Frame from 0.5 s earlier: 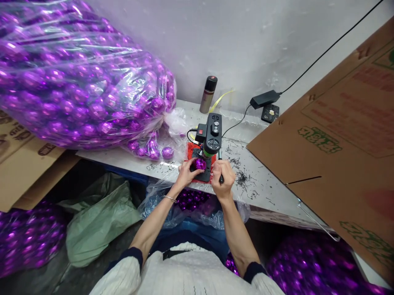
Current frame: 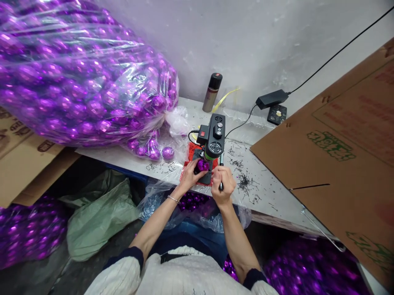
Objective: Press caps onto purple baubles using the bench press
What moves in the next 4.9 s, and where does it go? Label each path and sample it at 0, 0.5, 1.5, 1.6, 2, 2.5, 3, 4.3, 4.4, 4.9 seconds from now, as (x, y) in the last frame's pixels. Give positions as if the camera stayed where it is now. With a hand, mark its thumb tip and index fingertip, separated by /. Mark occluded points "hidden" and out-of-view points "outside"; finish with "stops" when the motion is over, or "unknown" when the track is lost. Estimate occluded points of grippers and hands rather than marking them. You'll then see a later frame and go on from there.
shiny purple bauble: (203, 165) (203, 165) (197, 205) (197, 203) hidden hidden hidden hidden hidden hidden
shiny purple bauble: hidden hidden hidden hidden hidden hidden (186, 163) (204, 165) stops
left hand: (206, 170)/(202, 159) (206, 171)/(202, 159) (203, 215)/(200, 196) (201, 213)/(198, 197) (178, 135)/(181, 135) (185, 131)/(182, 127) (186, 163)/(184, 154) (206, 172)/(202, 159) stops

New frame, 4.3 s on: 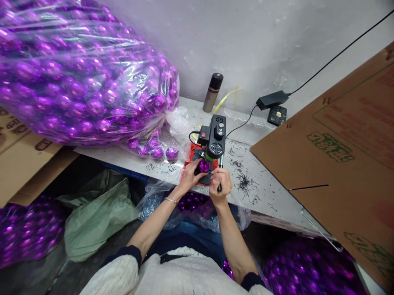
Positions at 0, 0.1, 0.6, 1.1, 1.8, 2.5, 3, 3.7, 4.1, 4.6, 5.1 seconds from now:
black press lever: (220, 186) (219, 186) (218, 187) (223, 184) (221, 184) (220, 185) (219, 185) (219, 185) (224, 182) (231, 178) (228, 181)
shiny purple bauble: hidden hidden hidden hidden hidden hidden hidden (176, 141) (174, 149) (197, 162) (202, 167)
left hand: (206, 172)/(203, 159) (206, 172)/(203, 159) (206, 173)/(203, 159) (206, 172)/(202, 158) (178, 154)/(181, 150) (168, 162)/(163, 155) (177, 148)/(169, 150) (179, 144)/(177, 140) (172, 148)/(175, 145) (201, 166)/(194, 157) (205, 174)/(202, 160)
right hand: (216, 176)/(210, 180) (216, 176)/(210, 180) (215, 178)/(210, 181) (221, 173)/(213, 178) (218, 173)/(212, 179) (218, 173)/(211, 180) (217, 174)/(211, 180) (216, 175)/(210, 180) (221, 170)/(214, 176) (225, 163)/(218, 170) (223, 168)/(215, 173)

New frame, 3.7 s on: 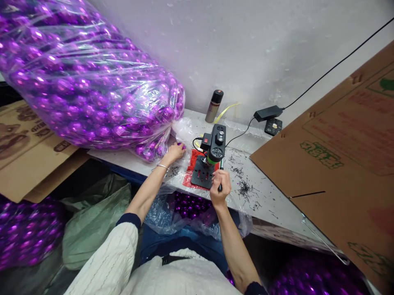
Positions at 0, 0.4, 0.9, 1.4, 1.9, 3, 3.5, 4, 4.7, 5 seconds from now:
black press lever: (220, 186) (225, 183) (231, 178) (228, 181) (223, 186) (218, 188) (224, 183) stops
shiny purple bauble: (180, 147) (180, 154) (200, 167) (205, 172) (206, 170) (206, 170) (203, 207) hidden hidden hidden
left hand: (184, 150)/(181, 146) (178, 152)/(180, 150) (203, 171)/(197, 163) (207, 178)/(204, 165) (208, 177)/(205, 164) (208, 177)/(205, 164) (208, 220)/(206, 201) (175, 144)/(173, 134) (177, 138)/(174, 129) (177, 147)/(178, 140)
right hand: (218, 176)/(212, 181) (222, 172)/(215, 177) (226, 164)/(219, 172) (224, 169)/(217, 174) (219, 176)/(213, 179) (217, 179)/(212, 184) (221, 172)/(215, 178) (220, 174)/(214, 180) stops

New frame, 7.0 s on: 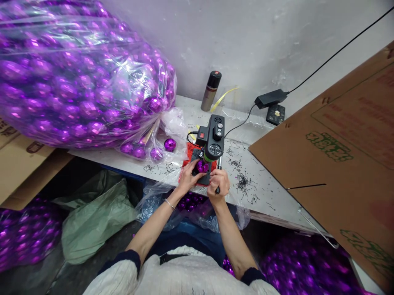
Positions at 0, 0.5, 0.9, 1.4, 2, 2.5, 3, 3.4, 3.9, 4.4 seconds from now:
black press lever: (218, 188) (214, 188) (227, 182) (222, 186) (226, 184) (229, 181) (223, 187) (218, 189) (217, 189) (229, 182)
shiny purple bauble: (203, 166) (202, 166) (201, 183) hidden hidden hidden hidden hidden hidden hidden
shiny purple bauble: (170, 145) (170, 145) (170, 145) (170, 143) (181, 162) (199, 164) (203, 166) (203, 166) (203, 167) (199, 175)
left hand: (204, 173)/(200, 160) (205, 173)/(200, 160) (205, 195)/(200, 178) (176, 146)/(173, 142) (179, 160)/(180, 155) (203, 170)/(197, 157) (205, 173)/(201, 160) (205, 173)/(201, 160) (205, 173)/(200, 160) (204, 187)/(197, 169)
right hand: (215, 179)/(210, 182) (214, 180)/(208, 184) (223, 169)/(216, 178) (219, 174)/(212, 181) (222, 169)/(215, 178) (224, 166)/(217, 175) (219, 174)/(212, 180) (215, 178)/(210, 182) (215, 180)/(209, 183) (223, 169)/(216, 178)

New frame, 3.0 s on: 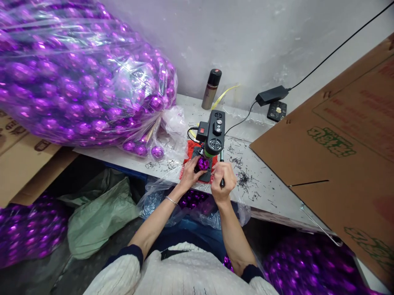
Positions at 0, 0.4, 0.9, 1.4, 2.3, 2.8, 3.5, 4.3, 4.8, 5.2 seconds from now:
black press lever: (222, 182) (218, 184) (217, 185) (228, 176) (221, 181) (219, 182) (218, 182) (228, 174) (226, 177) (225, 178)
shiny purple bauble: (203, 163) (203, 163) (203, 164) (199, 171) hidden hidden hidden hidden hidden hidden
shiny purple bauble: hidden hidden hidden hidden hidden hidden (166, 129) (189, 164) (195, 159) (201, 162)
left hand: (205, 170)/(201, 157) (205, 170)/(201, 157) (205, 170)/(201, 157) (204, 183)/(197, 166) (167, 138)/(168, 129) unknown
right hand: (218, 169)/(211, 175) (215, 174)/(210, 177) (215, 175)/(209, 178) (222, 163)/(215, 172) (218, 169)/(210, 176) (217, 171)/(210, 178) (216, 171)/(209, 178) (222, 159)/(217, 170) (221, 164)/(214, 171) (220, 165)/(213, 170)

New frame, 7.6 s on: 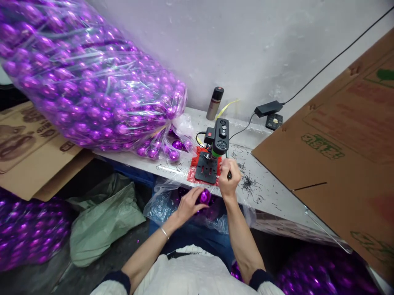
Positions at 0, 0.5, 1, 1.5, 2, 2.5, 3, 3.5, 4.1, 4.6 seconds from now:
black press lever: (229, 174) (227, 175) (227, 176) (232, 172) (231, 173) (224, 180) (224, 181) (229, 176) stops
shiny purple bauble: (177, 145) (175, 143) (175, 149) (204, 165) (209, 164) (209, 165) (209, 165) (209, 165) hidden hidden
left hand: (208, 204)/(204, 188) (180, 145)/(178, 142) (172, 148)/(175, 146) (207, 169)/(201, 160) (212, 170)/(208, 159) (211, 171)/(208, 160) (212, 171)/(208, 160) (212, 171)/(209, 159) (201, 190)/(201, 183) (188, 148)/(186, 142)
right hand: (227, 162)/(221, 170) (224, 165)/(218, 172) (224, 164)/(218, 171) (227, 160)/(221, 167) (226, 162)/(220, 167) (222, 171)/(216, 174) (221, 172)/(216, 175) (226, 165)/(220, 171) stops

